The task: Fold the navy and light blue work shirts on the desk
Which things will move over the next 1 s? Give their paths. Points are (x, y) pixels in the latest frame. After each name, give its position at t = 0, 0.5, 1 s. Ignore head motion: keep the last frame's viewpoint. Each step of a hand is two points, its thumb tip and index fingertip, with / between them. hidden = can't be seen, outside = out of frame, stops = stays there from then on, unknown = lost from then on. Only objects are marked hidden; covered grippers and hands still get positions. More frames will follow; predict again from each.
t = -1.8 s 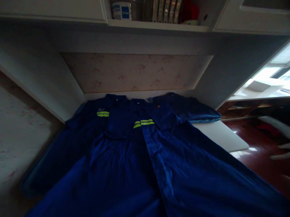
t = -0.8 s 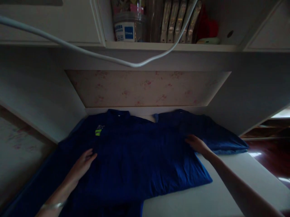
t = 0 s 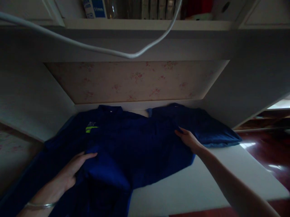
navy work shirt with reflective stripe: (138, 154) (187, 120) (188, 124)
left hand: (98, 151)/(98, 151) (153, 116)/(150, 113) (132, 182)/(128, 167)
right hand: (173, 130)/(171, 126) (226, 106)/(230, 103) (192, 140)/(190, 134)

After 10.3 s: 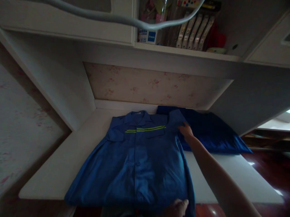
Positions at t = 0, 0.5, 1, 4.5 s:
light blue work shirt with thin stripes: (136, 163) (140, 160) (136, 152) (132, 153)
left hand: outside/(188, 202) (123, 138)/(122, 136) (79, 129)/(78, 131) (94, 146)/(95, 149)

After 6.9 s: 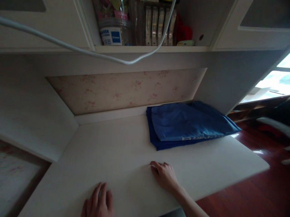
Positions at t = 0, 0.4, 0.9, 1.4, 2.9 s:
light blue work shirt with thin stripes: (190, 122) (190, 122) (190, 122) (190, 122) (192, 151)
right hand: (153, 166)/(150, 166) (153, 167)/(150, 166) (153, 166)/(150, 166) (190, 147)/(185, 149) unknown

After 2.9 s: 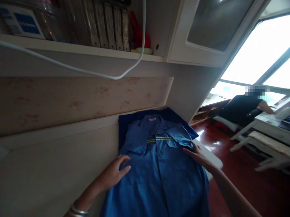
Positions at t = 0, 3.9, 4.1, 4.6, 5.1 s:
navy work shirt with reflective stripe and white logo: (136, 118) (163, 179) (164, 205) outside outside
light blue work shirt with thin stripes: (159, 169) outside outside outside hidden
left hand: (129, 169)/(131, 163) (115, 188)/(123, 184) (104, 213)/(117, 209) outside unknown

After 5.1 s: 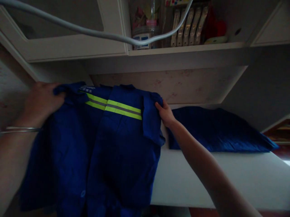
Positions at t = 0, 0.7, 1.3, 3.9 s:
navy work shirt with reflective stripe: (215, 130) (215, 130) (209, 130) (220, 172)
navy work shirt with reflective stripe and white logo: (100, 151) (116, 142) (124, 136) (124, 136)
left hand: (67, 92)/(64, 87) (127, 135)/(125, 131) (126, 131)/(125, 127) (167, 159)/(167, 159)
right hand: (156, 102)/(157, 98) (170, 124)/(170, 123) (166, 114)/(168, 114) outside

